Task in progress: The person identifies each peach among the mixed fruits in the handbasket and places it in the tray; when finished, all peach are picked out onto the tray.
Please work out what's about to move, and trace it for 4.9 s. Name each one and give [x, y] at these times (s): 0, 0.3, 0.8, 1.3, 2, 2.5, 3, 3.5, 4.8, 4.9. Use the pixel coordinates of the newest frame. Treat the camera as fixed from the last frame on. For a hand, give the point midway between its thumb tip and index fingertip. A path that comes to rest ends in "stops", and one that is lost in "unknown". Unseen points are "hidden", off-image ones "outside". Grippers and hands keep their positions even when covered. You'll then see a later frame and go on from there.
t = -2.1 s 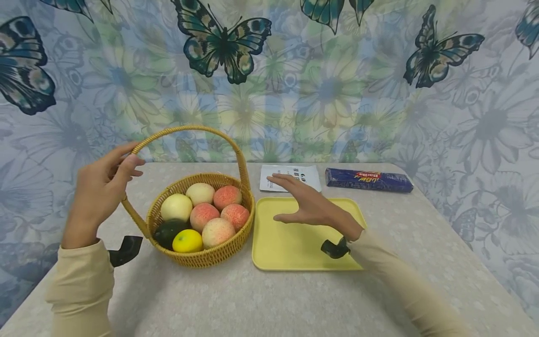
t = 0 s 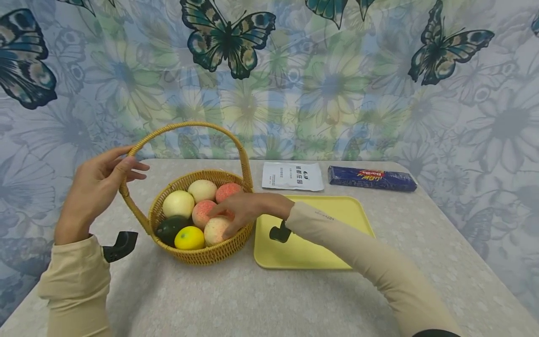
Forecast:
pale pink peach: [218, 230] [219, 230] [219, 229] [220, 226] [224, 202] [237, 196] [242, 191] [254, 189] [279, 190] [280, 191]
right hand: [210, 227] [210, 228] [211, 229] [212, 220] [216, 195] [231, 191] [233, 186] [245, 183] [270, 188] [270, 190]

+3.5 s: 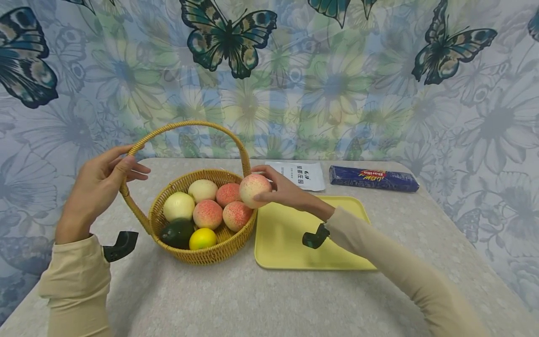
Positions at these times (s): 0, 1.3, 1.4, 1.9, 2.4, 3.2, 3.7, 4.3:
pale pink peach: [255, 190] [280, 191] [281, 192] [281, 200] [281, 201] [279, 206] stops
right hand: [245, 183] [270, 189] [271, 190] [273, 198] stops

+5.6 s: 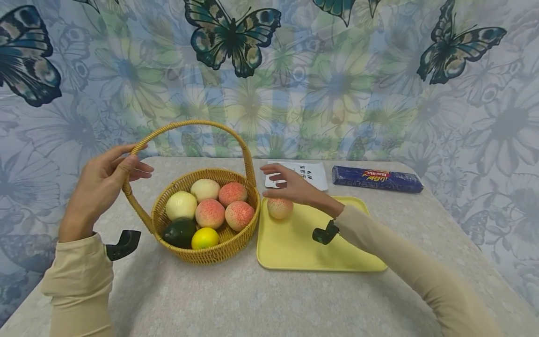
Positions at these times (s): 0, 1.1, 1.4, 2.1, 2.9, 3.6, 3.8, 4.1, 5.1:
red-pink peach: [239, 215] [239, 215] [239, 215] [239, 216] [240, 217] [238, 210] [238, 206] [238, 197] [248, 195]
right hand: [255, 180] [228, 196] [226, 202] [229, 208] [230, 213] [227, 206] [226, 202] [229, 193] [238, 190]

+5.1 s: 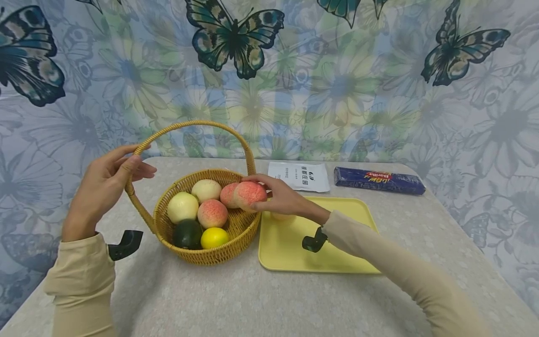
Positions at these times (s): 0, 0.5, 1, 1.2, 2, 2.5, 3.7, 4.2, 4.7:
red-pink peach: [250, 197] [258, 196] [275, 198] [283, 196] [304, 199] [315, 203] [324, 206] [319, 210] [320, 211]
right hand: [240, 192] [249, 191] [267, 191] [274, 189] [296, 190] [305, 194] [315, 197] stops

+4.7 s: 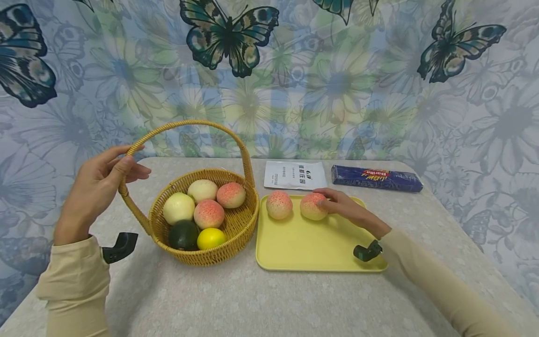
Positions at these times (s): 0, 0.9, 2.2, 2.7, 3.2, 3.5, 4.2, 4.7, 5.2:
right hand: [309, 196] [310, 187] [246, 192] [219, 192] [205, 189] [198, 188] [192, 193] [194, 193] [192, 204]

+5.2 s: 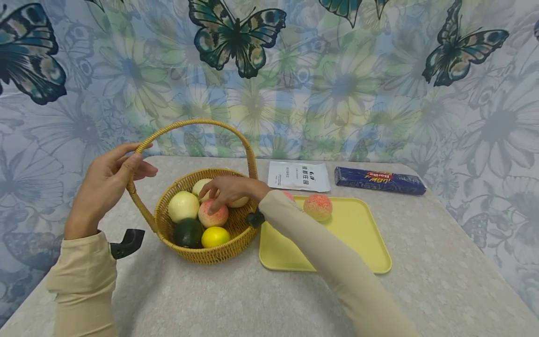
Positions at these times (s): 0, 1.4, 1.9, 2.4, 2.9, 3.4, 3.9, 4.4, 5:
red-pink peach: [213, 213] [212, 219] [212, 213] [222, 212] [228, 212] [239, 204] [259, 204] [285, 199] [309, 197]
right hand: [198, 205] [203, 214] [201, 207] [212, 207] [218, 206] [230, 199] [250, 197] [278, 193] [303, 191]

